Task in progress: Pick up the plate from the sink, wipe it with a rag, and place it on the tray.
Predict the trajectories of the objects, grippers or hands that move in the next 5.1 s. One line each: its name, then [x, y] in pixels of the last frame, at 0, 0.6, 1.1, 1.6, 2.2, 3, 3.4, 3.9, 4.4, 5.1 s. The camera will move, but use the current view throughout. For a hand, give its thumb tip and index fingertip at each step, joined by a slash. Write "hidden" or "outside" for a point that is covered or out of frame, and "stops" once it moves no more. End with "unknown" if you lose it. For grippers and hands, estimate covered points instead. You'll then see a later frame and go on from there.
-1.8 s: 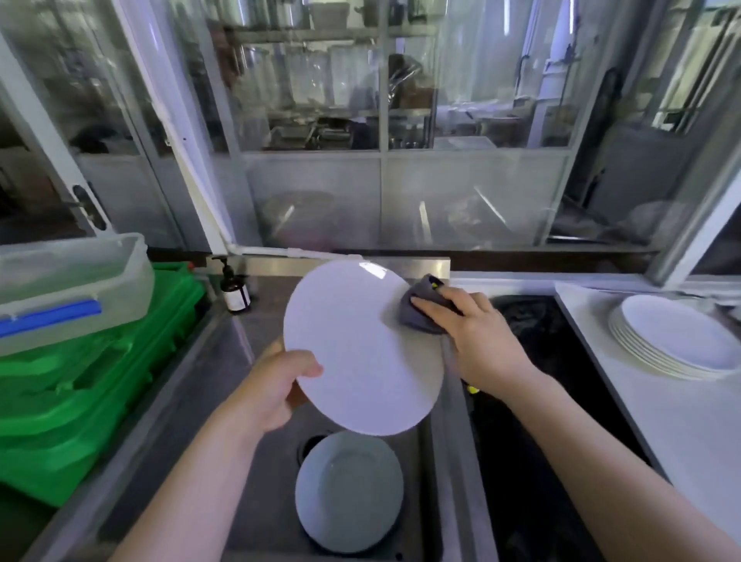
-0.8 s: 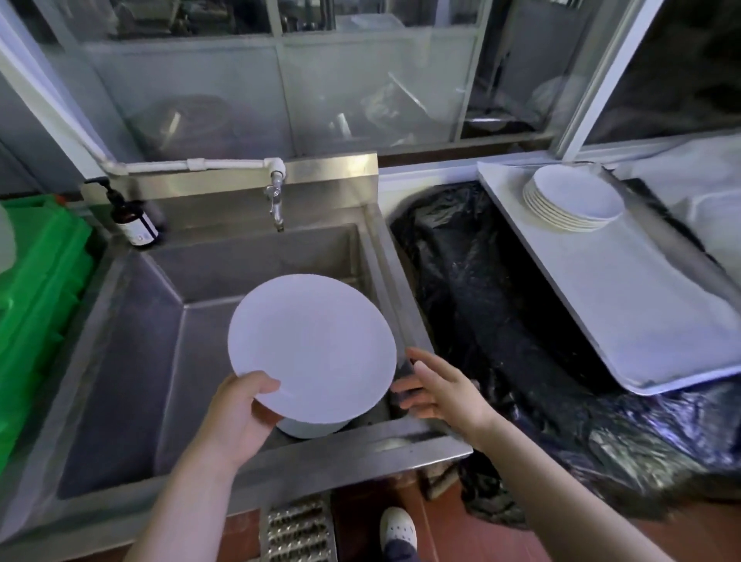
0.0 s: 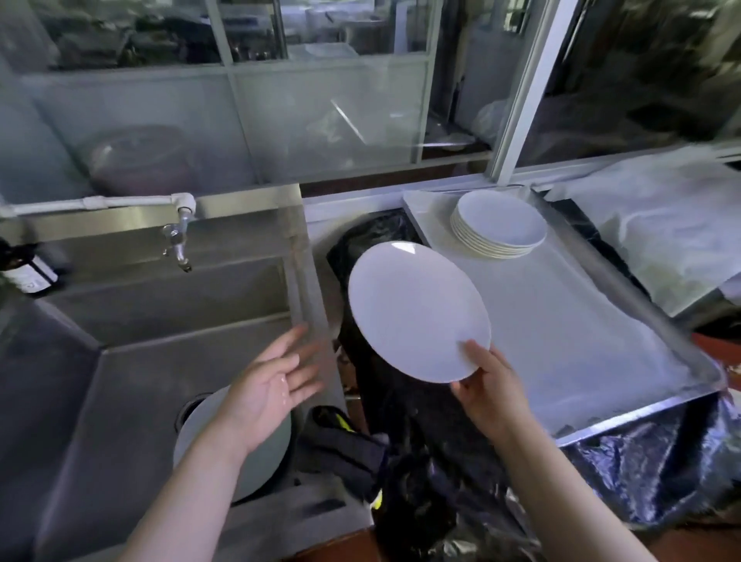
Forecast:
small white plate: [419, 312] [514, 227] [504, 222] [500, 225] [487, 228] [487, 221] [487, 221] [487, 221] [487, 221] hidden
left hand: [300, 360]/[308, 326] [428, 286]/[431, 266] [456, 278]/[434, 256] [454, 279]/[427, 243] [440, 299]/[413, 265] [436, 293]/[415, 275] [385, 321]/[391, 309] [139, 476]/[149, 460] [68, 494]/[79, 476] [161, 464]/[165, 455]
right hand: [459, 346]/[455, 333] [549, 242]/[546, 233] [542, 231]/[540, 231] [531, 229]/[536, 236] [517, 233]/[530, 231] [522, 257]/[512, 266] [454, 286]/[446, 287] [276, 406]/[268, 406] [241, 413]/[239, 409] [272, 416]/[291, 404]

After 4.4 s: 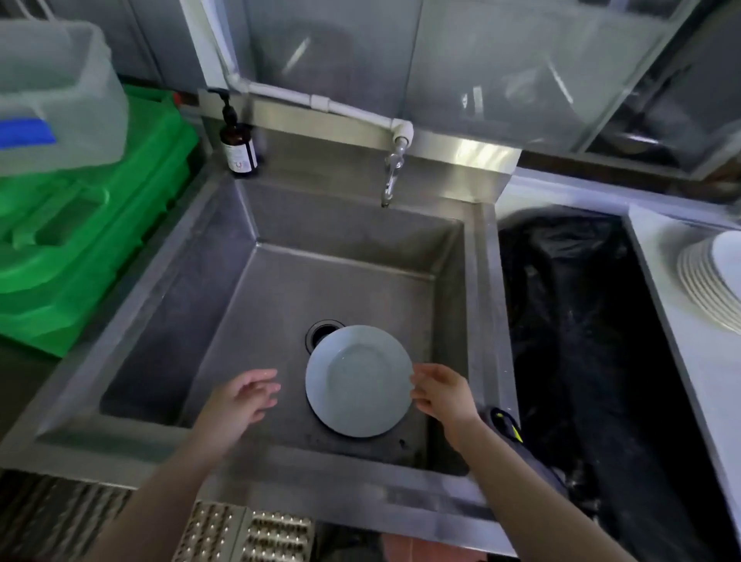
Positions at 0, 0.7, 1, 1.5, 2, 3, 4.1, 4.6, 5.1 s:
pale blue wide-rimmed deep plate: [360, 380] [359, 379] [359, 379] [360, 386] [349, 366] [145, 99] hidden hidden hidden
left hand: [265, 386]/[277, 374] [301, 375]/[302, 366] [312, 376]/[313, 370] [317, 380]/[310, 377] [302, 362]/[298, 355] outside unknown
right hand: [416, 378]/[411, 372] [402, 376]/[417, 370] [399, 377]/[415, 372] [398, 385]/[417, 386] [391, 373]/[404, 364] [273, 138]/[298, 105] unknown

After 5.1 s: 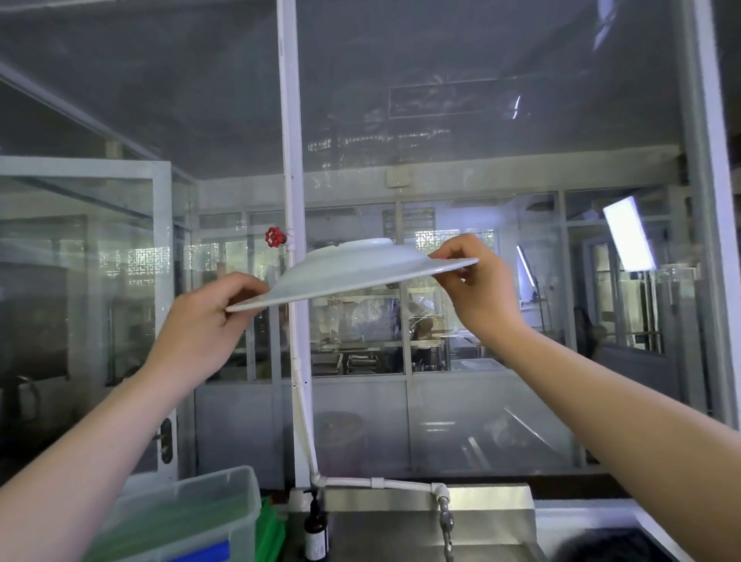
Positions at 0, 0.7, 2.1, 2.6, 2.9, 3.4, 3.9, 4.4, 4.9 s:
dark gray rag: outside outside outside outside outside outside [527, 481] outside outside
pale blue wide-rimmed deep plate: [351, 272] [398, 312] [396, 451] [442, 511] [461, 544] outside [418, 557] outside outside
left hand: [260, 306]/[274, 295] [310, 342]/[345, 313] [380, 521]/[375, 471] outside/[403, 507] outside/[422, 529] outside/[431, 549] outside/[387, 561] outside outside
right hand: [432, 269]/[435, 265] [451, 309]/[450, 301] [445, 415]/[433, 420] [549, 519]/[541, 520] outside outside [542, 497]/[539, 464] outside outside

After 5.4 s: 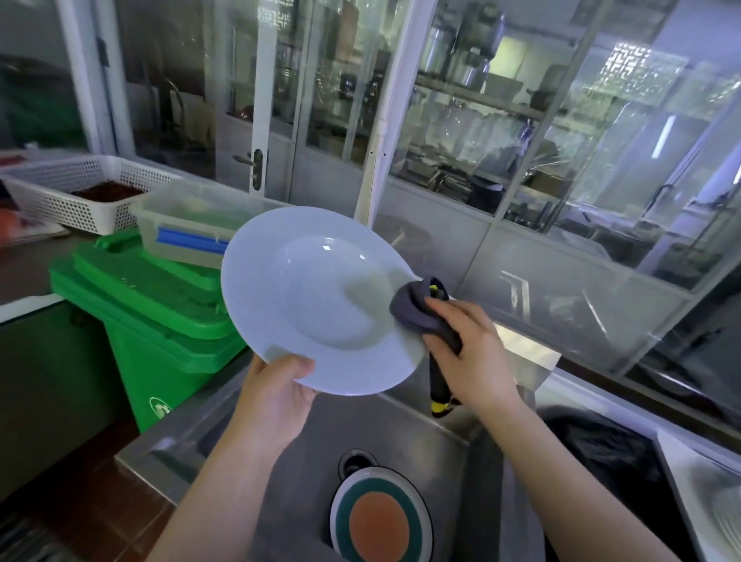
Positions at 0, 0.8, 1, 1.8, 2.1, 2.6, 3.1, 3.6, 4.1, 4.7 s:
dark gray rag: [424, 313] [414, 245] [356, 233] [288, 334] [298, 342] [371, 369] [343, 356] [325, 262] [325, 337] [370, 387]
pale blue wide-rimmed deep plate: [325, 299] [358, 323] [370, 341] [338, 313] [340, 317] [317, 307] [286, 297] [317, 296] [337, 270] [372, 310]
left hand: [313, 366]/[316, 306] [332, 400]/[350, 350] [351, 409]/[372, 361] [337, 389]/[342, 340] [297, 360]/[338, 320] [290, 368]/[311, 322] [273, 366]/[289, 314] [302, 378]/[315, 323] [334, 357]/[337, 260] [269, 317]/[279, 315]
right hand: [424, 337]/[426, 300] [422, 245]/[430, 219] [364, 255]/[378, 215] [337, 359]/[305, 327] [341, 362]/[308, 339] [422, 379]/[376, 367] [380, 382]/[346, 351] [338, 297]/[335, 252] [310, 293]/[319, 255] [437, 314]/[419, 294]

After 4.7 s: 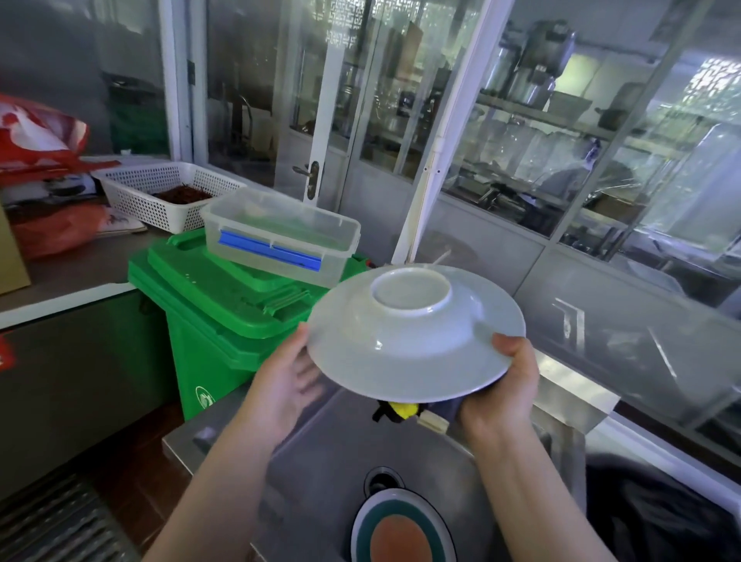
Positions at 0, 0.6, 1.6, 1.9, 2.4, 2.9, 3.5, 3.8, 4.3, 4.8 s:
dark gray rag: [415, 413] [486, 367] [392, 325] [438, 311] [419, 280] [423, 308] [436, 314] [452, 324] [433, 289] [399, 269]
pale blue wide-rimmed deep plate: [417, 329] [362, 315] [323, 313] [347, 330] [374, 344] [352, 330] [356, 344] [365, 349] [380, 362] [366, 355]
left hand: [314, 325]/[323, 323] [349, 369]/[350, 321] [336, 375]/[328, 318] [328, 379]/[334, 328] [349, 393]/[359, 346] [335, 383]/[344, 335] [325, 394]/[343, 350] [327, 398]/[347, 356] [344, 417]/[361, 374] [333, 406]/[343, 361]
right hand: [485, 341]/[467, 317] [488, 341]/[503, 316] [401, 364]/[379, 322] [449, 324]/[431, 290] [433, 303]/[401, 274] [429, 326]/[415, 293] [440, 311]/[423, 286] [457, 305]/[437, 280] [445, 290]/[417, 268] [416, 277]/[384, 261]

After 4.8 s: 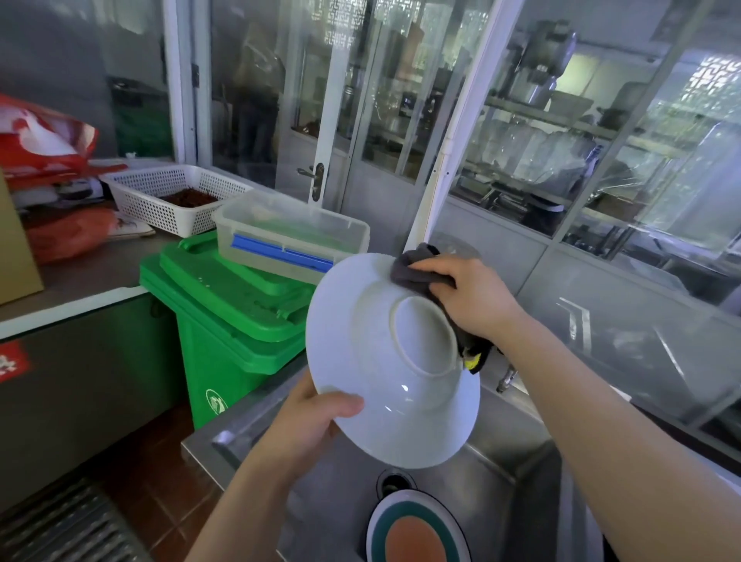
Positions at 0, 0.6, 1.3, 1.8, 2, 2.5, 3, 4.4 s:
dark gray rag: [421, 273] [411, 278] [394, 262] [362, 261] [315, 311] [373, 322] [390, 331] [578, 325]
pale blue wide-rimmed deep plate: [393, 359] [381, 351] [379, 355] [372, 355] [354, 351] [354, 337] [360, 323] [432, 297]
left hand: [364, 411]/[368, 365] [368, 405]/[380, 366] [367, 410]/[379, 365] [357, 404]/[376, 366] [354, 399]/[365, 362] [355, 384]/[361, 341] [369, 369]/[364, 320] [376, 295]/[399, 276]
right hand: [438, 282]/[406, 266] [421, 275]/[396, 262] [404, 262]/[386, 258] [376, 262]/[346, 240] [344, 328]/[300, 317] [406, 347]/[371, 331] [412, 359]/[382, 332] [586, 298]/[591, 282]

